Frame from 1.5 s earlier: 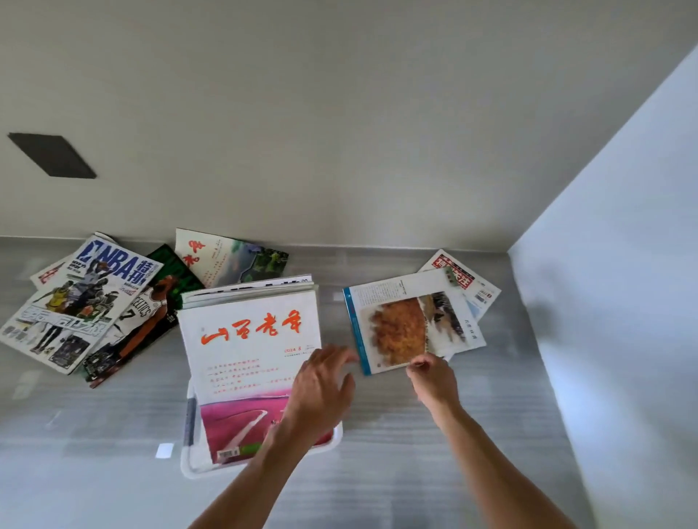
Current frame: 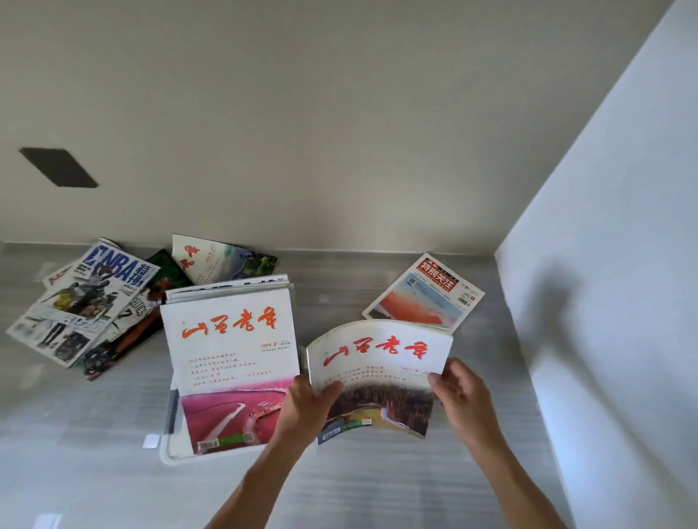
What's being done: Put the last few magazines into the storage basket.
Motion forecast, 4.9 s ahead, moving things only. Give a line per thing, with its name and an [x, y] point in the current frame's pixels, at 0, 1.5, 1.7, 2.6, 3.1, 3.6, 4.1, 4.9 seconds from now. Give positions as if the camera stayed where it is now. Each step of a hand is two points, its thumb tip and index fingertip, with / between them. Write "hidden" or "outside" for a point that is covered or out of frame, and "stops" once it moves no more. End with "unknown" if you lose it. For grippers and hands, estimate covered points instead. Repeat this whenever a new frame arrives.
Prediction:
white magazine with autumn forest cover: [376, 378] [233, 365] [233, 365] [233, 365] [233, 365] [233, 365] [233, 365] [188, 383]
small magazine with red and blue cover: [425, 299] [421, 305] [424, 305] [410, 446] [369, 398] [229, 359] [250, 376] [260, 381]
left hand: [341, 379]/[338, 365] [335, 379]/[340, 344] [342, 390]/[349, 356] [388, 438]/[395, 424] [324, 422]/[332, 404] [164, 385]/[169, 363] [177, 429]/[177, 404] [222, 352]/[206, 329]
right hand: [428, 370]/[428, 368] [425, 356]/[428, 367] [408, 351]/[430, 359] [450, 515]/[440, 487] [400, 405]/[396, 399] [270, 358]/[265, 351] [293, 395]/[312, 366] [273, 331]/[286, 312]

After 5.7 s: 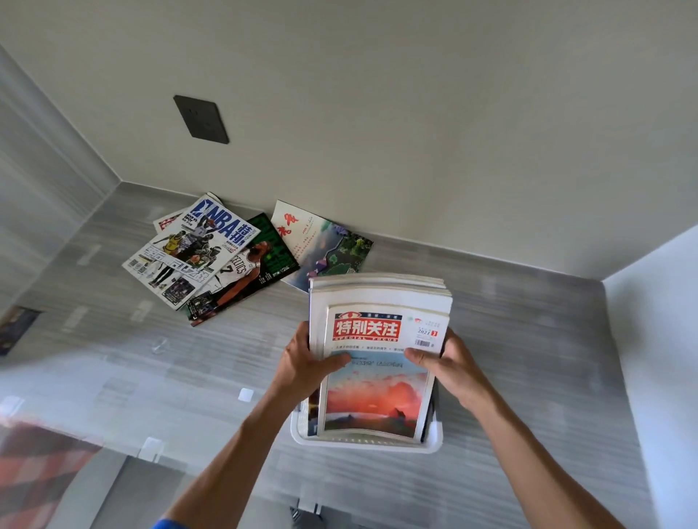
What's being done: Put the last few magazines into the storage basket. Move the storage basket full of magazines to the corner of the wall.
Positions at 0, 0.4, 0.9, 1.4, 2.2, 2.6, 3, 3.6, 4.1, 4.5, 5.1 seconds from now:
white magazine with autumn forest cover: [316, 347] [316, 359] [345, 342] [340, 341] hidden hidden hidden hidden hidden hidden hidden
small magazine with red and blue cover: [380, 374] [375, 377] [399, 362] [413, 357] [413, 357] [413, 357] [413, 357] [413, 357] [413, 357] hidden hidden
white NBA magazine: [191, 251] [191, 251] [191, 251] [191, 251] [190, 271] [192, 360] [212, 391] [327, 390] [406, 310] [399, 355] [401, 353]
dark green NBA magazine: [242, 270] [242, 270] [242, 270] [242, 270] [242, 270] [242, 270] [242, 270] [242, 270] [242, 270] [242, 270] [225, 261]
white plastic storage basket: [366, 412] [368, 408] [392, 394] stops
left hand: [351, 361]/[330, 329] [320, 393]/[311, 357] [328, 387]/[336, 355] [258, 364]/[258, 333] [174, 318]/[180, 312] [165, 399]/[167, 406] [163, 376]/[174, 374] [274, 372]/[286, 357] [340, 324]/[344, 306] [348, 346]/[344, 347] [202, 309]/[216, 297]
right hand: [403, 357]/[410, 328] [408, 389]/[420, 354] [442, 391]/[441, 375] [309, 390]/[292, 378] [223, 372]/[216, 362] [211, 400]/[212, 385] [224, 415]/[224, 392] [372, 416]/[366, 397] [462, 344]/[457, 346] [450, 381]/[443, 383] [285, 356]/[272, 343]

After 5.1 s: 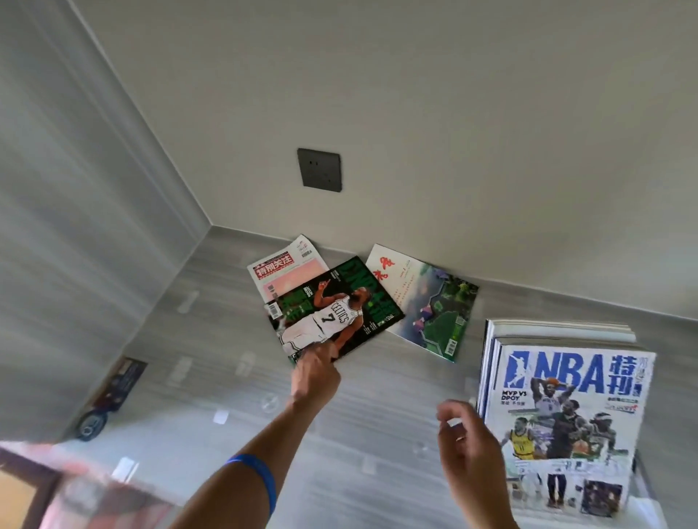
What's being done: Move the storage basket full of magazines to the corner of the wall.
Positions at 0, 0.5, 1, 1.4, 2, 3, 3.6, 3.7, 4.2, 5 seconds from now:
dark green NBA magazine: [334, 311] [328, 316] [328, 312] [338, 342] [482, 401] [565, 428] stops
small magazine with pink field cover: [287, 270] [287, 270] [287, 270] [287, 270] [287, 270] [287, 270] [297, 285] [297, 284] [285, 351] [589, 421]
left hand: [323, 366]/[334, 353] [321, 394]/[327, 395] [308, 368]/[314, 347] [291, 390]/[289, 388] [439, 441]/[452, 419] [379, 411]/[385, 407] [302, 328]/[276, 335] [302, 328]/[287, 334] [279, 427]/[276, 402] [530, 432]/[530, 425]
right hand: [442, 433]/[432, 420] [387, 461]/[376, 445] [379, 496]/[374, 485] [391, 461]/[389, 441] [584, 420]/[579, 406] [464, 438]/[460, 422] [353, 458]/[371, 411] [354, 461]/[371, 413] [369, 411]/[373, 393] [650, 438]/[634, 411]

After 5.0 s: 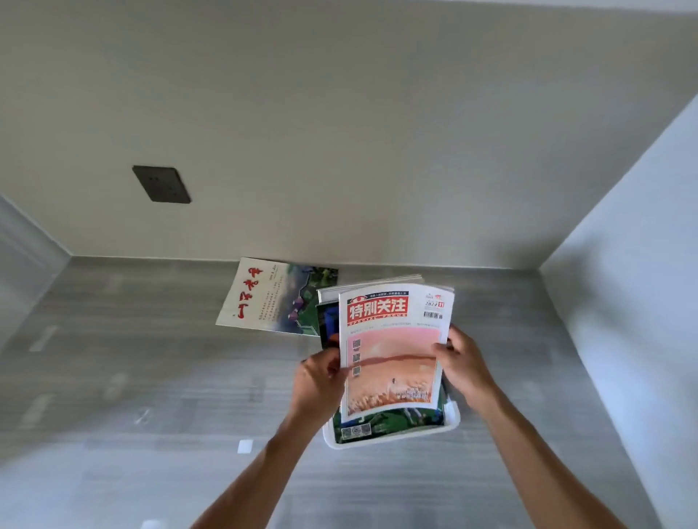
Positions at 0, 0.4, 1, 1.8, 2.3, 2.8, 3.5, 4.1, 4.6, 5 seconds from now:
small magazine with pink field cover: [394, 351] [381, 367] [381, 367] [381, 367] [381, 367] hidden hidden hidden hidden hidden
white magazine with green landscape cover: [276, 297] [276, 297] [278, 294] [198, 391] [340, 308] [381, 361] [369, 389] [376, 406] [377, 405] [378, 396]
left hand: [348, 369]/[349, 364] [293, 404]/[294, 399] [207, 398]/[213, 362] [184, 395]/[185, 384] [307, 348]/[311, 331] [341, 385]/[321, 368] [332, 400]/[311, 353] [343, 420]/[322, 366] [343, 403]/[329, 341] [369, 377]/[367, 316]
right hand: [432, 352]/[422, 336] [391, 364]/[389, 344] [295, 323]/[316, 317] [202, 452]/[210, 469] [389, 336]/[396, 314] [439, 389]/[448, 383] [400, 383]/[432, 341] [402, 404]/[406, 368] [404, 417]/[413, 387] [374, 463]/[373, 471]

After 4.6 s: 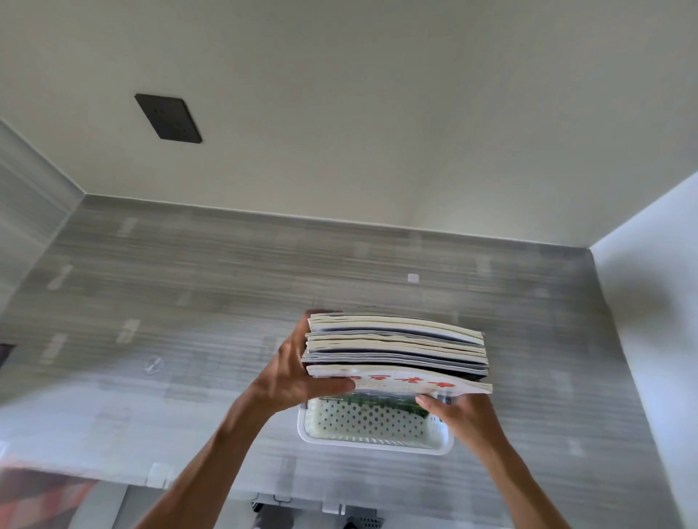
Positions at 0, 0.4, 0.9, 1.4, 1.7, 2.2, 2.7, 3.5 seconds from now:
white magazine with green landscape cover: [390, 385] [394, 382] [228, 374] outside outside outside outside outside
white plastic storage basket: [376, 417] [376, 417] [250, 406] [13, 386] outside outside stops
left hand: [354, 388]/[344, 316] [387, 363]/[390, 293] [211, 362]/[198, 309] outside outside outside outside outside
right hand: [420, 402]/[432, 371] [382, 442]/[379, 447] [285, 426]/[284, 422] [92, 386]/[91, 385] [11, 358]/[12, 353] outside/[12, 337] outside outside

